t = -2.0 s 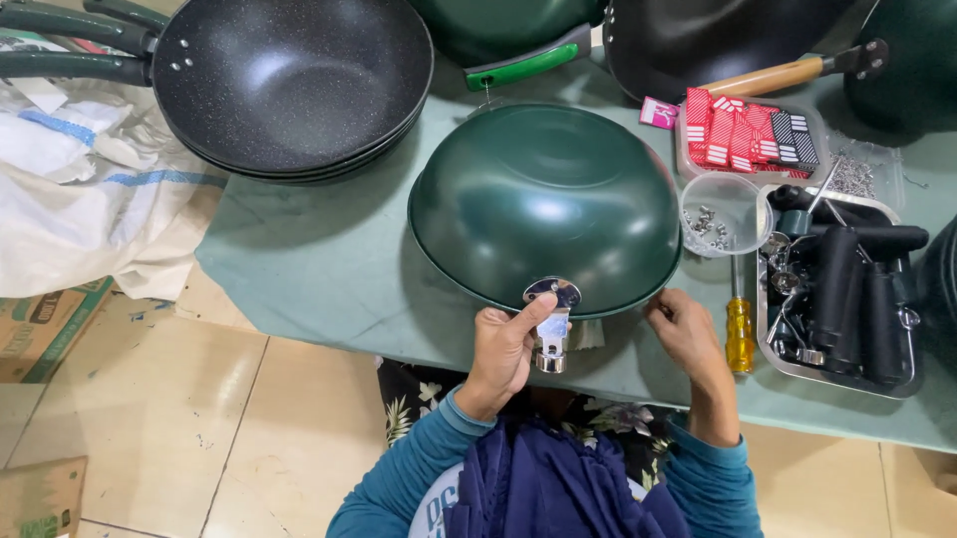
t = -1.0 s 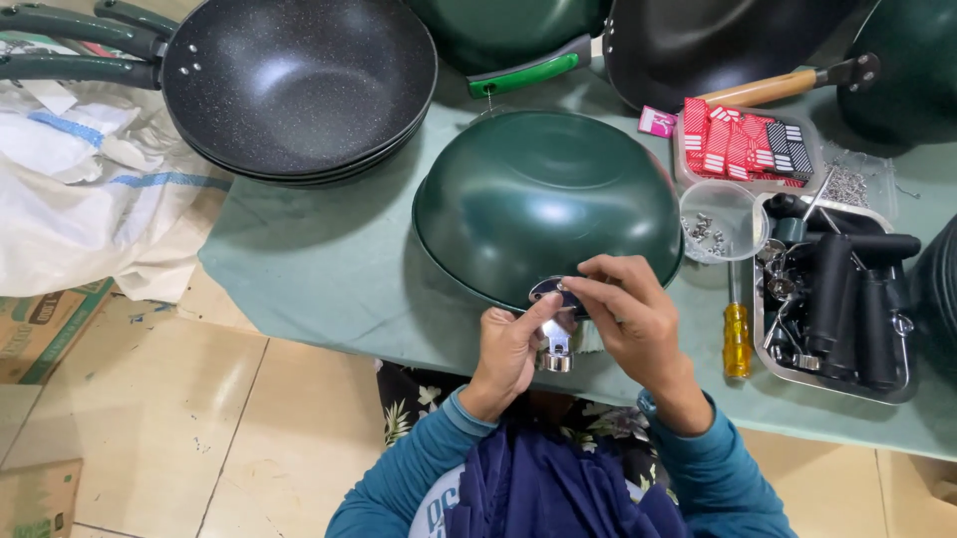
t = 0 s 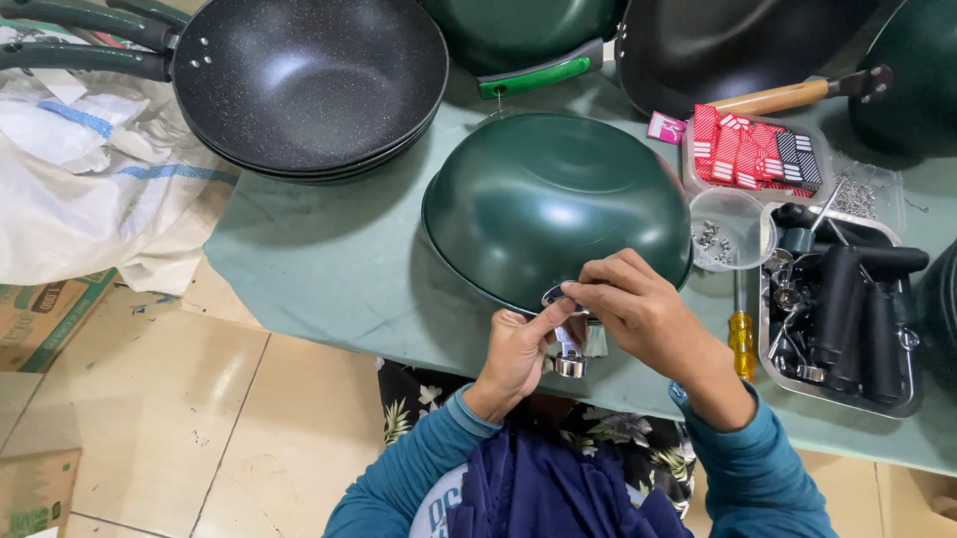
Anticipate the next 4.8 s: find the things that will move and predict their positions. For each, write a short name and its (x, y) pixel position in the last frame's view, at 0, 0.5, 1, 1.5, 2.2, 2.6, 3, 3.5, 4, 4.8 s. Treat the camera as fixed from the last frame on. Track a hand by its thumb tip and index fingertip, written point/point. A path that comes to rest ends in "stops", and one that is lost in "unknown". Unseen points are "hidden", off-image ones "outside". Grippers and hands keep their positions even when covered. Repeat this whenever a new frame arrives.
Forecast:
dark green wok without handle: (556, 214) (557, 213) (558, 213) (559, 213) (560, 213) (559, 212) (559, 214) (556, 216) (547, 226) (536, 238)
chrome handle bracket: (568, 332) (568, 330) (569, 330) (568, 328) (570, 332) (566, 331) (566, 333) (563, 336) (531, 350) (516, 347)
small silver nut: hidden hidden hidden (574, 289) hidden hidden hidden hidden hidden (529, 327)
left hand: (579, 296)/(574, 295) (571, 296)/(570, 296) (573, 298)/(571, 293) (572, 302)/(569, 301) (575, 301)/(573, 298) (561, 309)/(561, 303) (565, 308)/(567, 302) (557, 313)/(558, 309) (528, 326)/(530, 311) (489, 333)/(496, 341)
right hand: (581, 285)/(567, 289) (591, 287)/(566, 290) (602, 286)/(569, 286) (636, 279)/(586, 296) (585, 285)/(568, 289) (575, 282)/(574, 290) (576, 286)/(575, 291) (573, 291)/(578, 300) (541, 318)/(542, 322) (562, 320)/(551, 320)

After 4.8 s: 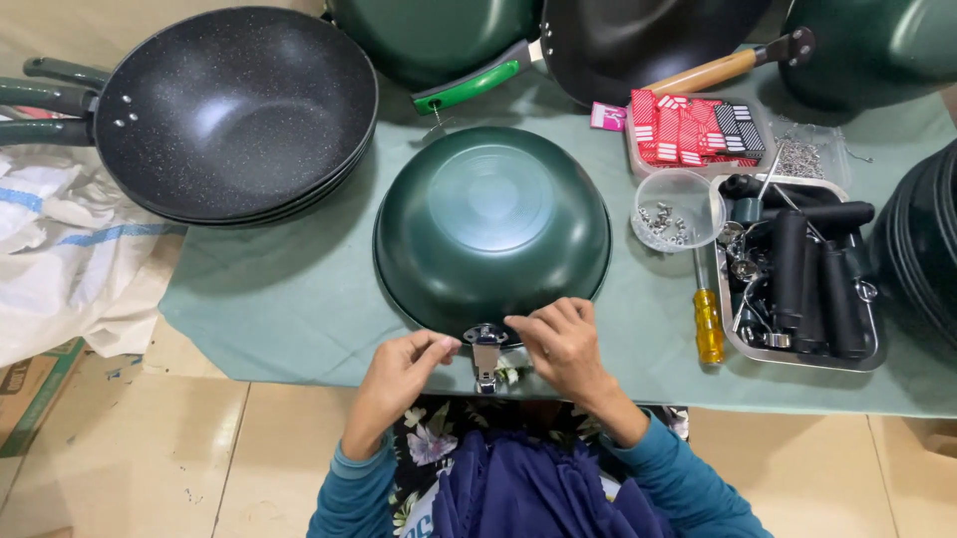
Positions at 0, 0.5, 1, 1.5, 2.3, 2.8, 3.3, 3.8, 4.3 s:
left hand: (449, 341)/(458, 348) (649, 226)/(660, 218) (652, 210)/(648, 210) (651, 206)/(644, 202) (650, 200)/(646, 198) (648, 210)/(640, 201) (644, 207)/(641, 202) (652, 203)/(644, 198) (652, 202)/(643, 195)
right hand: (518, 318)/(507, 320) (686, 216)/(673, 211) (670, 217)/(669, 217) (670, 212)/(665, 211) (684, 190)/(684, 181) stops

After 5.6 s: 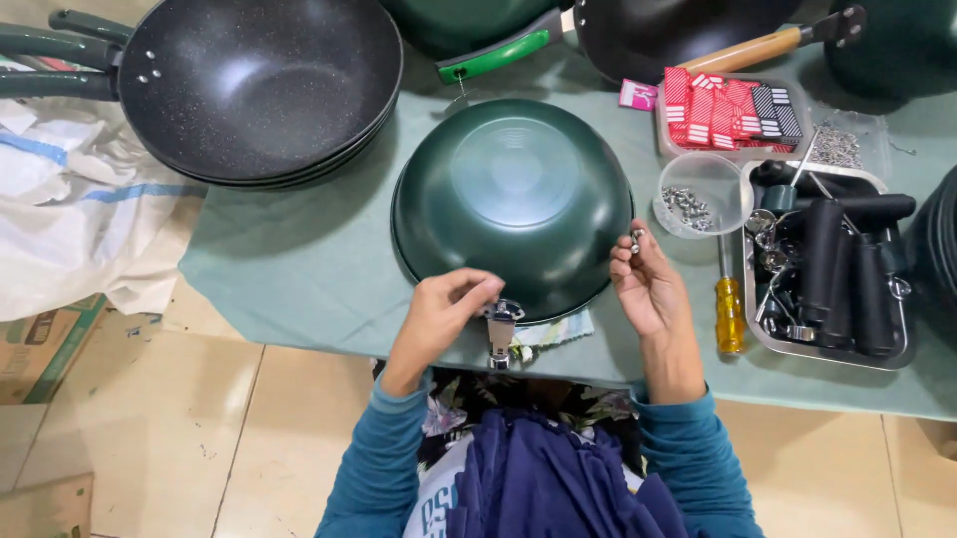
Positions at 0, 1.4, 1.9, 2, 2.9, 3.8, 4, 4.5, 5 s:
dark green wok without handle: (511, 211) (523, 200) stops
chrome handle bracket: (501, 329) (527, 314) stops
small silver nut: (504, 306) (526, 277) (525, 278) (526, 279) stops
left hand: (495, 286)/(499, 285) (521, 300)/(523, 284) (518, 295)/(521, 284) (519, 295)/(522, 286) (535, 310)/(531, 293) (532, 317)/(528, 291) (526, 319)/(525, 293) (530, 316)/(537, 310) (530, 318)/(535, 314)
right hand: (645, 239)/(637, 222) (565, 305)/(567, 297) (554, 293)/(551, 264) (556, 293)/(551, 265) (564, 296)/(548, 288) (562, 286)/(549, 284) (557, 290)/(546, 278) (569, 302)/(562, 287) (591, 309)/(580, 297)

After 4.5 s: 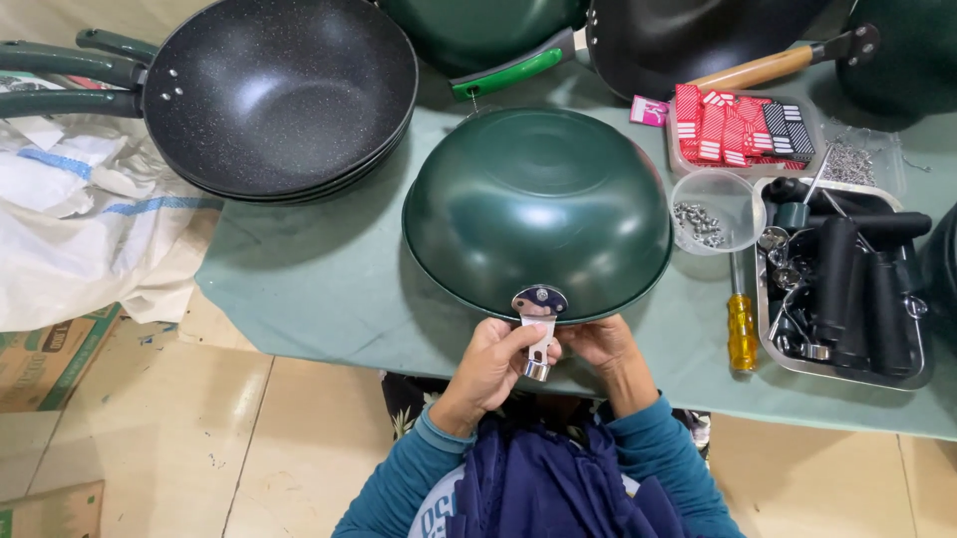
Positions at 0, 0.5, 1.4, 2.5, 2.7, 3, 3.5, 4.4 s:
chrome handle bracket: (537, 329) (539, 330) (550, 313) stops
small silver nut: (541, 294) (542, 297) (552, 277) stops
left hand: (541, 329)/(548, 323) (541, 331)/(546, 328) (553, 314)/(556, 309) stops
right hand: (579, 315)/(572, 300) (602, 323)/(590, 310) (601, 304)/(601, 288) (581, 284)/(560, 283) (585, 285)/(566, 278) (578, 282)/(558, 280) (567, 286)/(559, 279) (568, 289)/(568, 279)

